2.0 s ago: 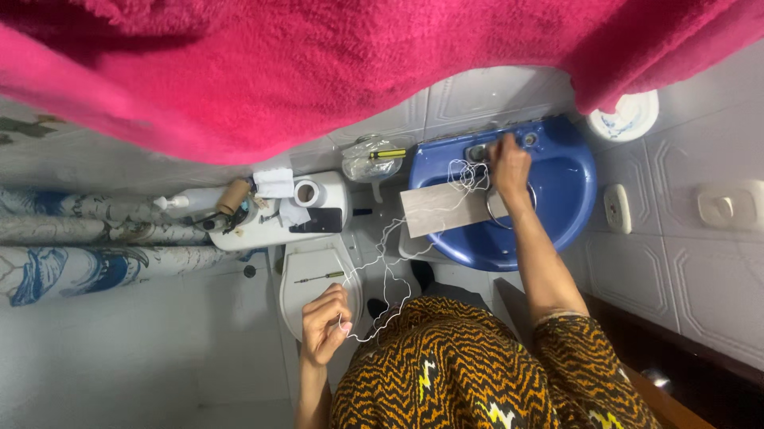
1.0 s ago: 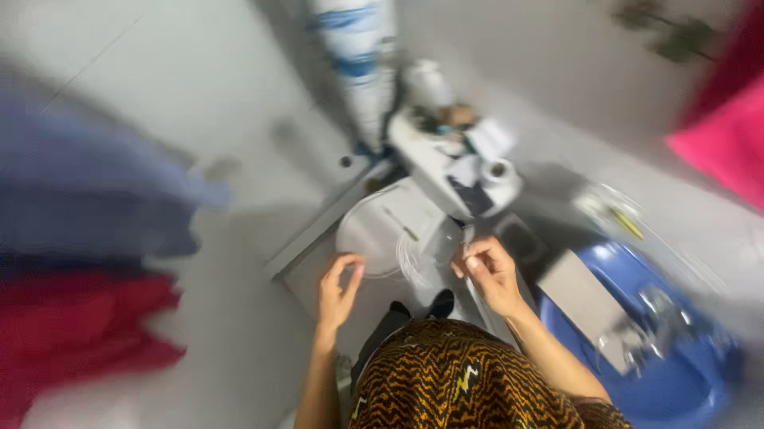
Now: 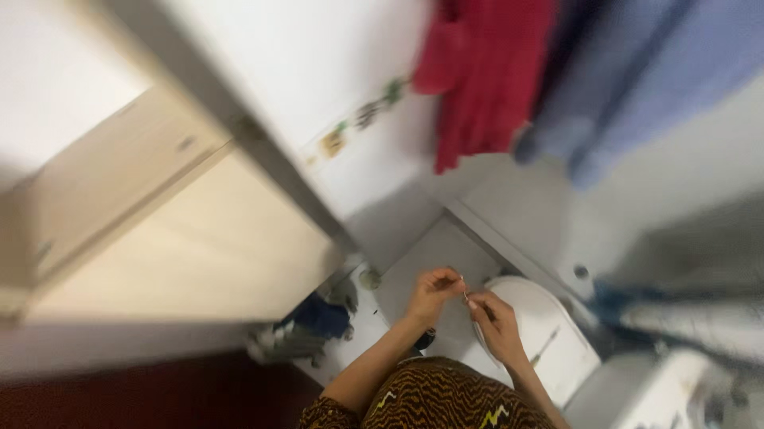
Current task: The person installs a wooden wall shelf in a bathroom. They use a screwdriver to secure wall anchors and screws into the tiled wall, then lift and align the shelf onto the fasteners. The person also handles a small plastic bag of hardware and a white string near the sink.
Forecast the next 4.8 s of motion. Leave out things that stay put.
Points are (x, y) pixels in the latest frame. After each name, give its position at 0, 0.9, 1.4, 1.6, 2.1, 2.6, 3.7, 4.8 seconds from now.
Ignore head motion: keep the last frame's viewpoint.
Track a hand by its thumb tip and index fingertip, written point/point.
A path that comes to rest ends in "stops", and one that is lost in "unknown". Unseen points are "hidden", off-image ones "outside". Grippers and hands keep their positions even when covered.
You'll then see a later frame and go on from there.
white string: (466, 298) (427, 371) (350, 328) (337, 332) (339, 342) (374, 350) (399, 344) (391, 343)
left hand: (462, 285)/(459, 281) (369, 356)/(371, 350) (341, 334)/(336, 327) (331, 333)/(329, 327) (318, 323)/(312, 314) (326, 341)/(326, 334) (349, 340)/(330, 329) (335, 332)/(331, 332)
right hand: (470, 305)/(464, 304) (405, 334)/(403, 340) (359, 331)/(361, 333) (345, 336)/(345, 333) (336, 321)/(334, 319) (345, 321)/(356, 318) (345, 326)/(362, 319) (340, 321)/(358, 316)

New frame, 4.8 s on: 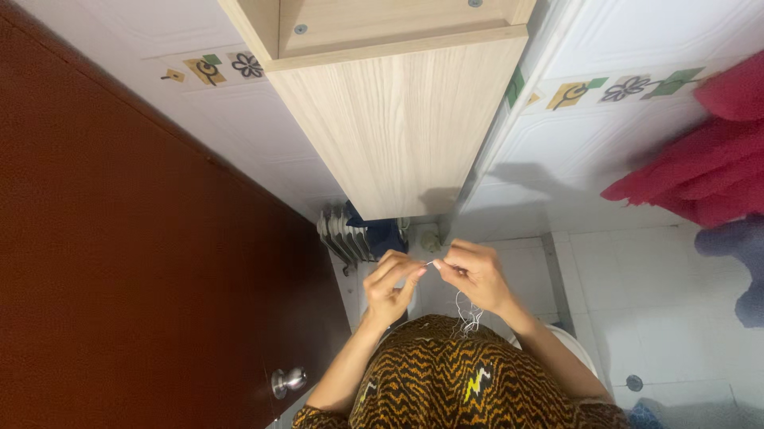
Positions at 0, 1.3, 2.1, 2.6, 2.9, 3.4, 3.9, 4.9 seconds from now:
white string: (468, 315) (469, 312) (476, 322) (470, 320) (474, 318) (472, 300) (461, 288) (442, 267)
left hand: (424, 269)/(421, 266) (412, 252)/(407, 246) (425, 273)/(415, 275) (426, 273)/(420, 273) (424, 262)/(417, 247) (400, 246)/(398, 246) (394, 246)/(388, 245) (416, 257)/(414, 255)
right hand: (435, 263)/(453, 271) (439, 244)/(455, 260) (431, 263)/(453, 269) (429, 262)/(441, 269) (432, 249)/(451, 258) (424, 245)/(431, 250) (426, 245)/(431, 237) (429, 251)/(440, 255)

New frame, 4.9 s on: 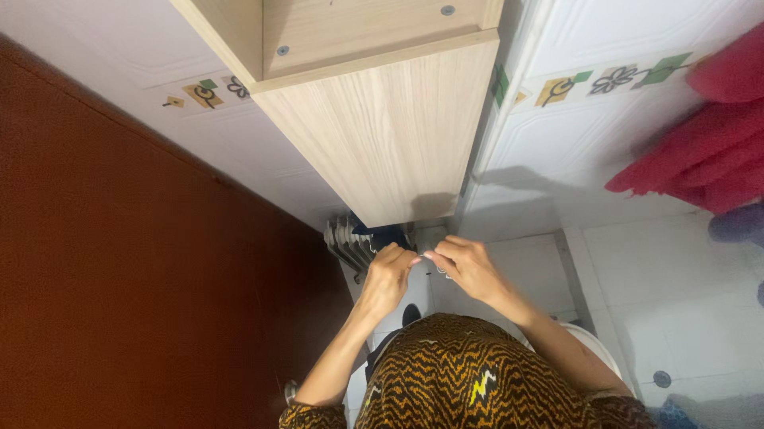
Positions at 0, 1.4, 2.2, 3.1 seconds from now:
white string: (444, 271) (461, 228) (432, 232) (475, 238)
left hand: (417, 262)/(415, 260) (398, 260)/(353, 219) (418, 236)/(415, 242) (424, 261)/(421, 270)
right hand: (429, 255)/(441, 258) (486, 214)/(483, 214) (545, 238)/(562, 219) (491, 233)/(483, 227)

